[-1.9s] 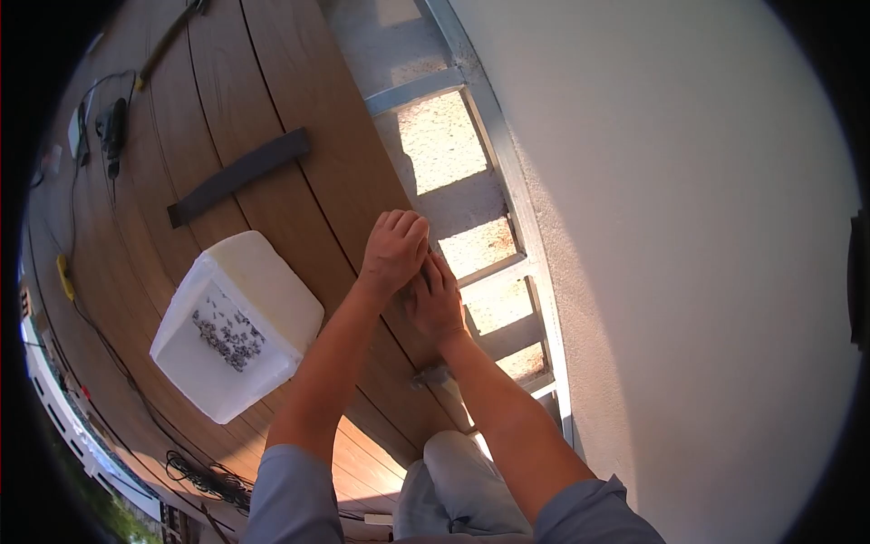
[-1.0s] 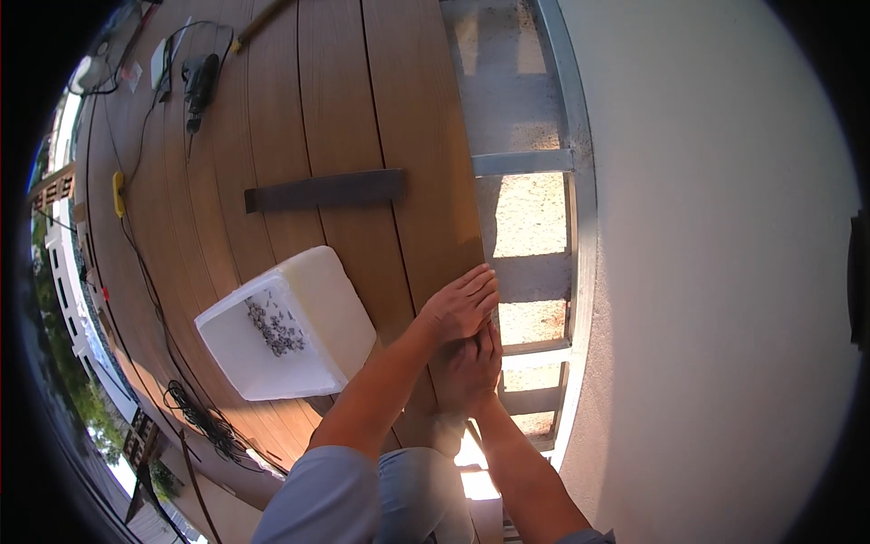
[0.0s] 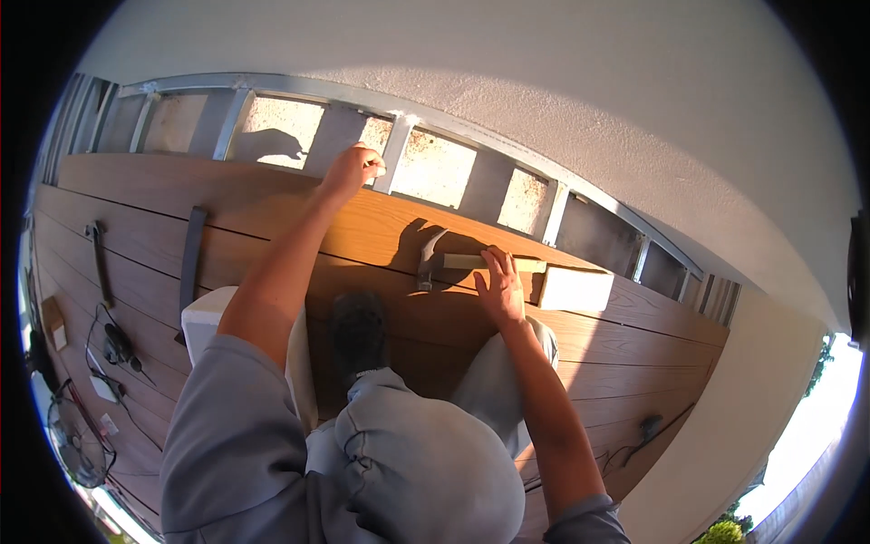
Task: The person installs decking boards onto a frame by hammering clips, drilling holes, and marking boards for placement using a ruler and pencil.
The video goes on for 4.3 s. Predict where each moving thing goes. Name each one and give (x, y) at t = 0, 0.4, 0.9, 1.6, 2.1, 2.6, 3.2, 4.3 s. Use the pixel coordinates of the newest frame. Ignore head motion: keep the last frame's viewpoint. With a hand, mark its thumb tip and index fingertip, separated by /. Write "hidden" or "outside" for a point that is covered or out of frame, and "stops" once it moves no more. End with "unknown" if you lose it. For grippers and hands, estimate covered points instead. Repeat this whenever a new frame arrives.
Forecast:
claw hammer with yellow-green handle: (465, 261) (464, 263) (468, 262) (467, 261) (465, 261) (464, 262) (438, 158) (451, 286)
small metal deck clip: (377, 169) (378, 183) (383, 180) (378, 179) (379, 186) stops
left hand: (381, 170)/(381, 164) (380, 180)/(379, 175) (374, 182)/(380, 176) (378, 182)/(376, 175) (371, 181)/(376, 181) (368, 188)/(377, 188) (334, 178)/(327, 182) (183, 260)/(193, 270)
right hand: (479, 274)/(485, 252) (477, 273)/(481, 253) (479, 275)/(484, 253) (475, 274)/(481, 253) (475, 274)/(483, 253) (481, 275)/(486, 256) (459, 183)/(459, 164) (475, 296)/(477, 276)

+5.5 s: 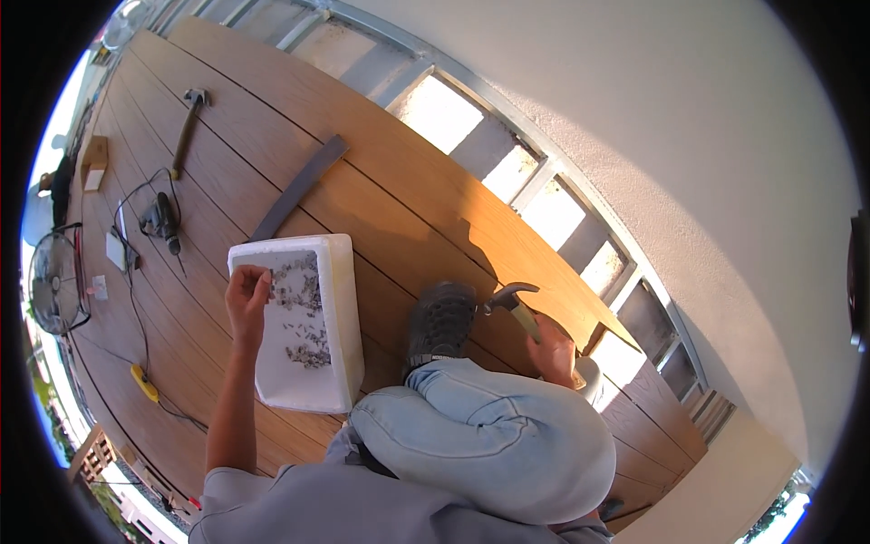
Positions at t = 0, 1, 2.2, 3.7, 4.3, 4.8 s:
claw hammer with yellow-green handle: (525, 317) (520, 313) (494, 163) (548, 263) (568, 357) (548, 274)
white foam box of fasteners: (299, 321) (299, 321) (299, 321) (299, 321) (299, 321) (279, 332)
small metal deck clip: (266, 272) (375, 96) (383, 108) stops
left hand: (266, 273)/(265, 276) (383, 97)/(382, 94) (330, 96)/(328, 79) (330, 97)/(333, 83) (322, 120)/(324, 113) (335, 249)/(329, 239)
right hand: (531, 334)/(537, 318) (525, 327)/(533, 311) (487, 176)/(501, 176) (563, 281)/(564, 267) (560, 365)/(569, 361) (547, 291)/(553, 285)

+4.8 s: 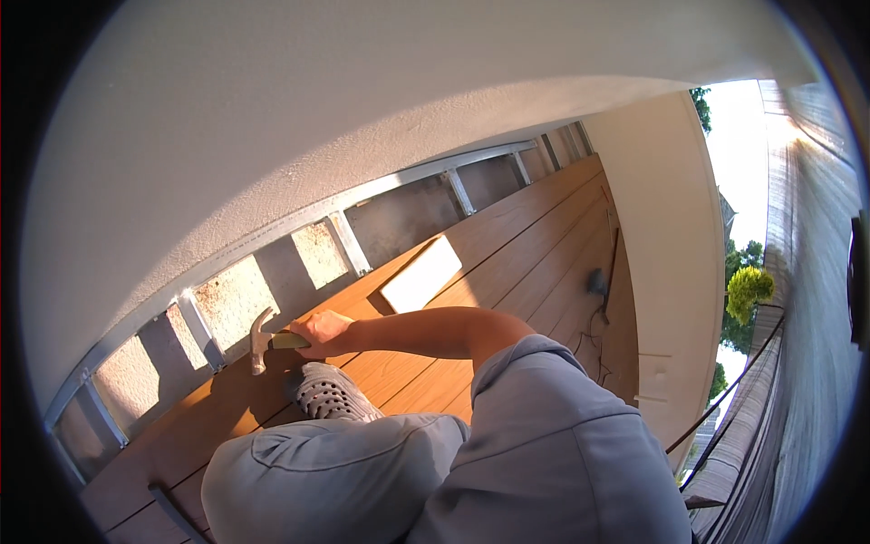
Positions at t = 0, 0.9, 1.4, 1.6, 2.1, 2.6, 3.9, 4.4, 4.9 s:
claw hammer with yellow-green handle: (287, 340) (176, 338) (112, 332) (105, 390) (143, 473) (139, 477) (133, 462) (86, 443) (79, 448)
small metal deck clip: hidden hidden hidden hidden hidden outside (88, 479) hidden hidden
left hand: (242, 512)/(233, 509) outside outside outside outside outside (87, 476)/(86, 475) unknown
right hand: (303, 350)/(301, 335) (304, 339)/(303, 325) (116, 377)/(107, 361) (114, 437)/(105, 421) (159, 518)/(153, 505) (151, 519)/(147, 507) (127, 488)/(132, 480) (84, 470)/(85, 460) unknown

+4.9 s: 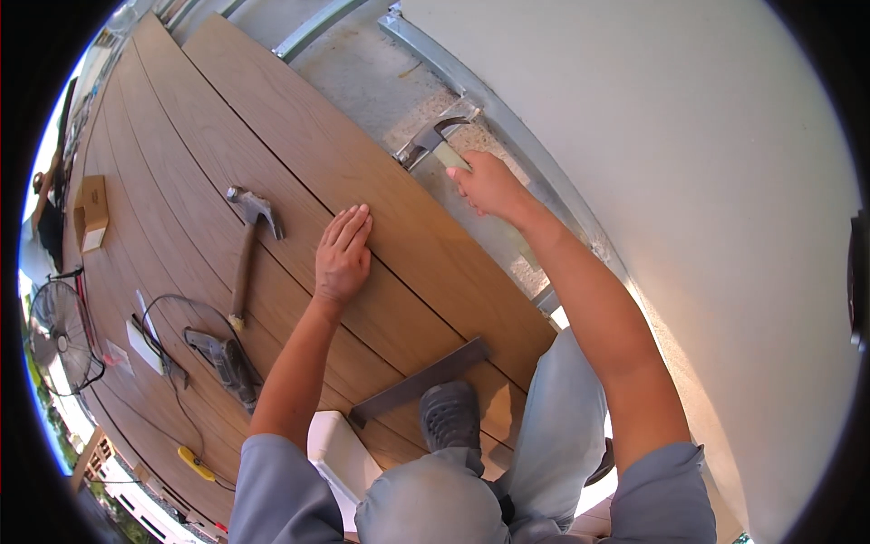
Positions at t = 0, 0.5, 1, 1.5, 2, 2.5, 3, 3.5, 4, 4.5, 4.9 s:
claw hammer with yellow-green handle: (450, 158) (436, 269) (404, 315) (464, 377) stops
left hand: (357, 242)/(368, 217) (344, 240)/(352, 217) (350, 214)/(349, 185) (386, 218)/(384, 188) (515, 273)/(518, 251) (646, 380)/(650, 368) (630, 468)/(636, 468) (638, 470)/(647, 468) (636, 473)/(645, 469) (630, 472)/(645, 467) (634, 478)/(643, 477)
right hand: (450, 169)/(459, 180) (438, 285)/(454, 275) (381, 324)/(381, 315) (625, 411)/(631, 405) (545, 523)/(544, 520) (574, 503)/(574, 503) (580, 504)/(590, 506) (609, 491)/(619, 486) (620, 502)/(623, 505) stops

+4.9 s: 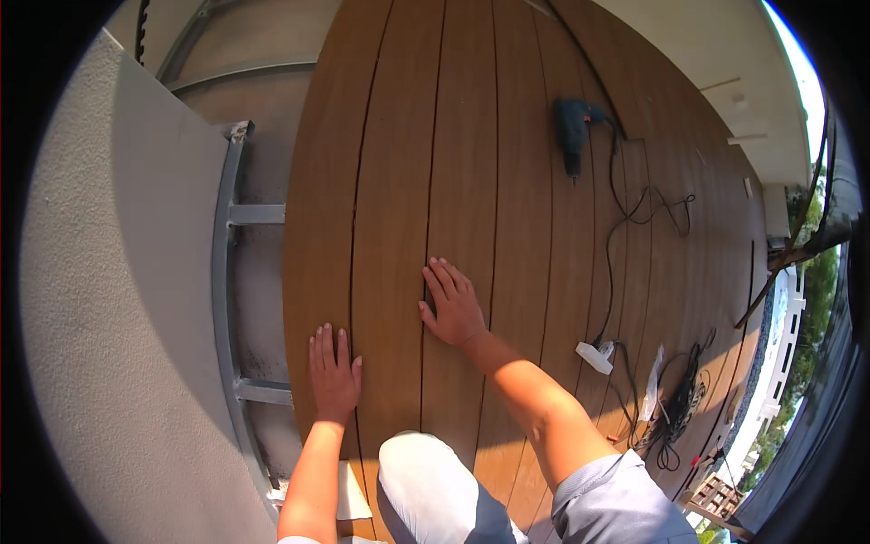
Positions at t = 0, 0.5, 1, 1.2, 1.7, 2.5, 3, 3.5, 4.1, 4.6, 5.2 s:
blue corded drill: (572, 129) (572, 129) (567, 120) (578, 129) (512, 313) outside outside outside outside outside outside
left hand: (355, 357)/(336, 328) (359, 301)/(361, 270) (353, 307)/(358, 276) (360, 310)/(365, 279) (346, 292)/(352, 264) outside outside outside outside outside (491, 543)/outside
right hand: (424, 303)/(429, 268) (429, 311)/(429, 279) (549, 139)/(591, 125) (557, 147)/(598, 131) (468, 360)/(511, 315) outside outside outside outside outside outside

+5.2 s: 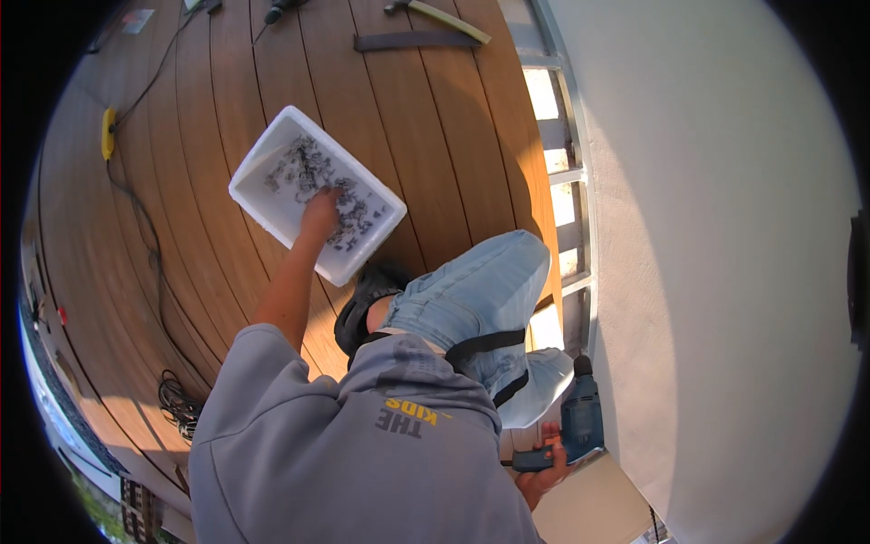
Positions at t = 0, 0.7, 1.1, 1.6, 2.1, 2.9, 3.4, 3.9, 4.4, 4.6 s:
blue corded drill: (580, 416) (565, 416) (554, 422) (558, 407) (565, 415) (560, 442) (566, 436) (555, 433) (554, 443) (560, 435)
small screw: hidden hidden hidden (315, 229) (414, 216) (533, 323) (577, 364) (577, 378) (573, 384) (576, 387)
left hand: (332, 208)/(339, 195) (352, 210)/(349, 206) (338, 212)/(339, 208) (312, 224)/(321, 218) (416, 211)/(420, 215) (575, 346)/(567, 348) (585, 357)/(575, 363) (573, 365)/(564, 368) (568, 351)/(556, 360) (558, 353)/(553, 360)
right hand: (559, 444)/(568, 428) (546, 439)/(554, 430) (535, 442)/(544, 430) (542, 433)/(552, 416) (543, 441)/(550, 430) (548, 466)/(552, 449) (558, 461)/(560, 445) (540, 462)/(563, 445) (547, 464)/(556, 450) (552, 453)/(562, 444)

